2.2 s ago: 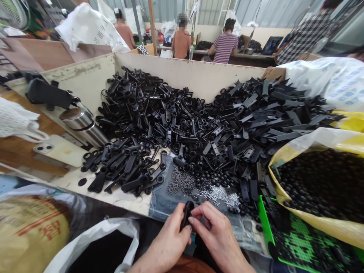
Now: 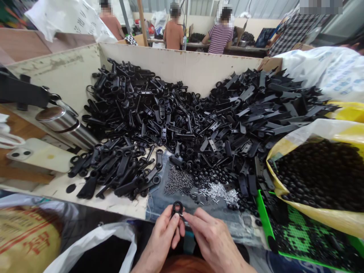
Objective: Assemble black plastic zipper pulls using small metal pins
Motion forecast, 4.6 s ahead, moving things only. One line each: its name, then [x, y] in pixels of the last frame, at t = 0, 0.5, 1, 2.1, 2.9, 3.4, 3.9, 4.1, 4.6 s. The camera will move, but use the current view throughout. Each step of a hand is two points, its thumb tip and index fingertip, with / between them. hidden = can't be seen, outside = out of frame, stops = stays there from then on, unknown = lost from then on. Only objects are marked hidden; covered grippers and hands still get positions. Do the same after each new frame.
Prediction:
black plastic zipper pull with ring end: [177, 212] [176, 211] [179, 213] [180, 195] [183, 197] [193, 215] [191, 213] [196, 211] [192, 207]
left hand: [180, 211]/[184, 213] [180, 211]/[181, 210] [190, 220]/[185, 210] [179, 193]/[184, 183] [188, 200]/[189, 192] [187, 216]/[180, 190] [185, 220]/[177, 188] [190, 223]/[195, 217] [185, 215]/[189, 227]
right hand: [193, 222]/[181, 221] [187, 227]/[181, 223] [189, 229]/[188, 228] [214, 173]/[210, 172] [190, 216]/[186, 206] [189, 220]/[190, 217] [192, 213]/[194, 217] [199, 210]/[197, 210] [191, 211]/[188, 205]

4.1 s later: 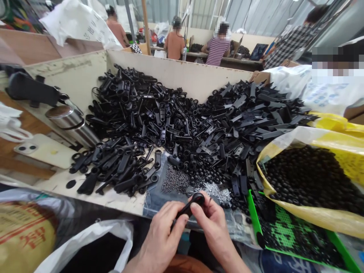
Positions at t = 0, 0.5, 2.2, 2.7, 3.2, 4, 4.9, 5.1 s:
black plastic zipper pull with ring end: [191, 205] [188, 202] hidden hidden [139, 187] [174, 160] [178, 196] [179, 203]
left hand: [185, 216]/[190, 211] [181, 209]/[184, 221] unknown
right hand: [193, 203]/[192, 204] [186, 204]/[184, 201] unknown

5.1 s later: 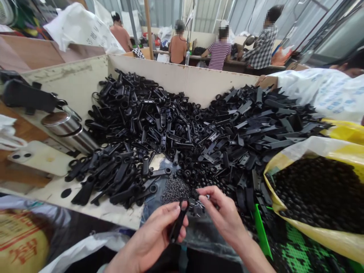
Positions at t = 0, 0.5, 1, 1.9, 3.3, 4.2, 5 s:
black plastic zipper pull with ring end: [179, 221] [173, 234] [176, 244] [180, 247] [184, 258] [175, 244] [176, 249]
left hand: [182, 208]/[186, 206] [186, 240]/[185, 225] [181, 257]/[188, 240] [176, 267]/[189, 248] [187, 254]/[190, 263] [182, 262]/[182, 245] [184, 259]/[181, 246]
right hand: [203, 195]/[199, 193] [188, 237]/[179, 224] [189, 249]/[181, 239] [188, 254]/[186, 241] [186, 271]/[186, 244] [186, 235]/[180, 224] [184, 245]/[179, 234]

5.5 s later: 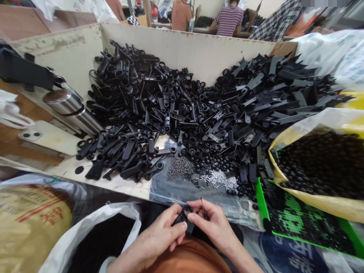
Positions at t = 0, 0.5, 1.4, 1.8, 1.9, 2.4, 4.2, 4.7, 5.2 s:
black plastic zipper pull with ring end: [183, 215] [182, 216] [164, 180] [162, 180] [160, 184] [166, 182] [174, 195] stops
small metal pin: hidden hidden hidden [193, 175] [192, 178] [199, 185] [190, 193] stops
left hand: [190, 223]/[188, 218] [189, 229]/[188, 221] [164, 179]/[166, 176] [160, 181]/[164, 180] [160, 182]/[163, 180] [160, 183]/[167, 181] [191, 190]/[189, 198] stops
right hand: [188, 213]/[186, 208] [188, 213]/[186, 210] [206, 183]/[201, 184] [195, 178]/[194, 182] [195, 180]/[194, 184] [203, 181]/[202, 188] [194, 189]/[191, 196] stops

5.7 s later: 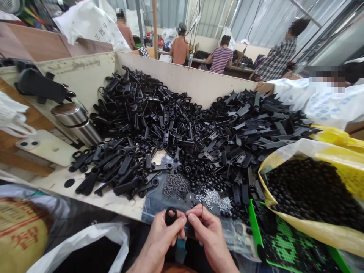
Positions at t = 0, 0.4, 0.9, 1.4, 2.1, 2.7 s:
black plastic zipper pull with ring end: [171, 218] [170, 215] [170, 216] [161, 217] [162, 215] [165, 217]
left hand: [189, 213]/[186, 221] [188, 211]/[185, 219] [188, 212]/[186, 220] [172, 212]/[172, 217] [180, 213]/[178, 221] [183, 214]/[181, 222]
right hand: [190, 214]/[186, 220] [192, 214]/[186, 214] [191, 214]/[187, 217] [189, 212]/[184, 210] [187, 215]/[184, 218] [186, 220]/[183, 223]

